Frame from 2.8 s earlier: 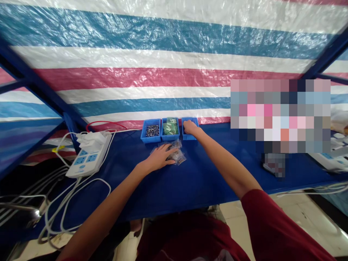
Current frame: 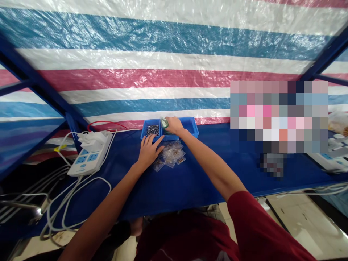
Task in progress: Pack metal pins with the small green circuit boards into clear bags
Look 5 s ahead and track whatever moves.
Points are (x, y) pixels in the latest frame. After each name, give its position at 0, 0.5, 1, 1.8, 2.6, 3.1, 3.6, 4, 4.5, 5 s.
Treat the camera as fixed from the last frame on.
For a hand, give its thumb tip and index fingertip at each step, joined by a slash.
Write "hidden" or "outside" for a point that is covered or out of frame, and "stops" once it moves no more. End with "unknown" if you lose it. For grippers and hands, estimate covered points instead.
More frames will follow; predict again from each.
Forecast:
blue plastic bin: (152, 129) (152, 129) (152, 129) (152, 129) (152, 129) (152, 129) (152, 129) (152, 130) (159, 125) (167, 129)
bunch of metal pins: (152, 130) (152, 130) (152, 130) (152, 130) (152, 130) (152, 130) (152, 130) (153, 130) (159, 129) (170, 138)
bunch of bagged green circuit boards: (165, 123) (170, 148) (167, 154) (171, 155) (168, 158) stops
bunch of bagged green circuit boards: hidden (169, 129) (171, 131) (166, 122) (170, 145) (170, 146) (170, 146) (171, 147) hidden hidden
left hand: (163, 145)/(163, 136) (156, 130)/(160, 127) (170, 133)/(175, 127) (165, 126)/(170, 119) (166, 170)/(166, 148) (165, 169)/(165, 146) (163, 158)/(163, 143) (146, 133)/(143, 133) (151, 133)/(151, 130) (160, 137)/(153, 127)
right hand: (167, 127)/(165, 122) (173, 152)/(168, 139) (160, 167)/(164, 142) (169, 167)/(170, 144) (172, 168)/(171, 145) (175, 168)/(174, 143) (174, 160)/(174, 142) (181, 134)/(180, 130) (172, 128)/(173, 122) (173, 134)/(179, 119)

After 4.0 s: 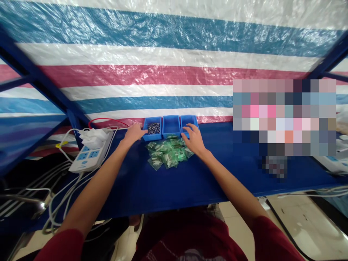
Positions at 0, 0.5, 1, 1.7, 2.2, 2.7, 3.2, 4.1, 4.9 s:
blue plastic bin: (153, 128) (160, 123) (168, 128) (165, 130) (166, 131) (169, 127) (163, 121) (156, 127) (152, 125)
bunch of metal pins: (154, 128) (160, 127) (170, 136) hidden hidden hidden (169, 152) stops
left hand: (147, 131)/(144, 131) (152, 131)/(152, 128) (161, 136)/(154, 125) (163, 137)/(153, 128) (164, 138)/(157, 128) (164, 137)/(157, 129) (156, 128)/(157, 128) (153, 128)/(151, 124) (158, 127)/(161, 124)
right hand: (182, 133)/(181, 129) (173, 127)/(174, 121) (174, 132)/(180, 118) (170, 141)/(173, 123) (169, 142)/(171, 125) (174, 138)/(178, 120) (182, 125)/(182, 116) (186, 131)/(189, 128) (175, 139)/(174, 140)

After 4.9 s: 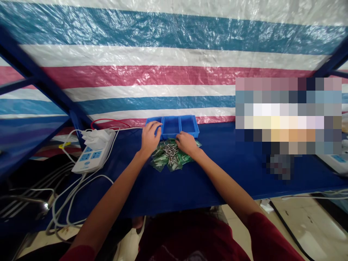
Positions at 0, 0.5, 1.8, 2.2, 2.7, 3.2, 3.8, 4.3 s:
left hand: (160, 128)/(163, 125) (172, 140)/(169, 132) (163, 134)/(163, 135) (163, 130)/(163, 130) (166, 135)/(165, 137) (166, 136)/(165, 134) (166, 135)/(164, 130) (167, 137)/(167, 137)
right hand: (177, 140)/(176, 141) (175, 133)/(173, 133) (192, 144)/(194, 143) (184, 131)/(185, 135) (172, 135)/(178, 143) (175, 135)/(177, 139) (176, 140)/(170, 133) (175, 136)/(173, 138)

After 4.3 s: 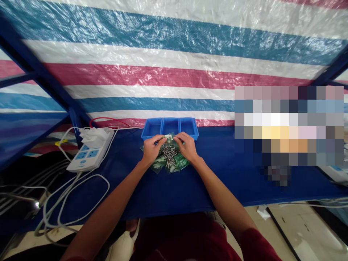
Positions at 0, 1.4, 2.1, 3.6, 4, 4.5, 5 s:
small clear bag with green board: (169, 138) (170, 137) (168, 130) (169, 139) (168, 140) (171, 136) (171, 130)
left hand: (166, 139)/(166, 139) (168, 140)/(168, 138) (165, 133)/(162, 132) (165, 138)/(165, 139) (163, 137)/(164, 134) (165, 136)/(165, 137) (164, 125)/(166, 124)
right hand: (174, 138)/(172, 140) (175, 136)/(172, 136) (173, 132)/(173, 135) (176, 138)/(171, 138) (171, 140)/(172, 134) (177, 135)/(175, 136) (184, 133)/(180, 134)

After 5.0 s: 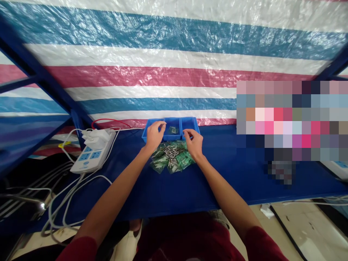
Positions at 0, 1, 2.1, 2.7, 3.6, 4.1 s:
left hand: (164, 125)/(167, 124) (173, 139)/(173, 137) (168, 140)/(169, 135) (168, 139)/(167, 136) (164, 137)/(164, 131) (170, 141)/(171, 135)
right hand: (185, 132)/(181, 133) (179, 134)/(176, 135) (178, 138)/(174, 137) (176, 137)/(176, 139) (177, 136)/(175, 139) (180, 135)/(177, 132)

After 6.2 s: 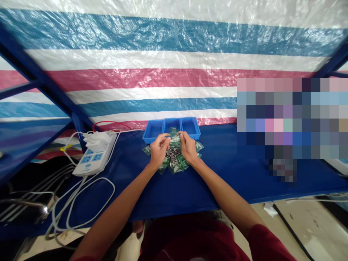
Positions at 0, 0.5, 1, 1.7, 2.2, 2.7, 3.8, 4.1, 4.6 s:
left hand: (170, 139)/(170, 136) (166, 137)/(166, 136) (169, 138)/(169, 139) (164, 136)/(167, 138) (165, 139)/(167, 139) (167, 138)/(168, 138) (167, 137)/(163, 132) (167, 138)/(164, 138) (169, 139)/(169, 139)
right hand: (180, 135)/(175, 136) (175, 138)/(174, 136) (174, 139)/(172, 137) (177, 138)/(174, 139) (177, 137)/(176, 140) (174, 139)/(173, 139) (177, 138)/(174, 134) stops

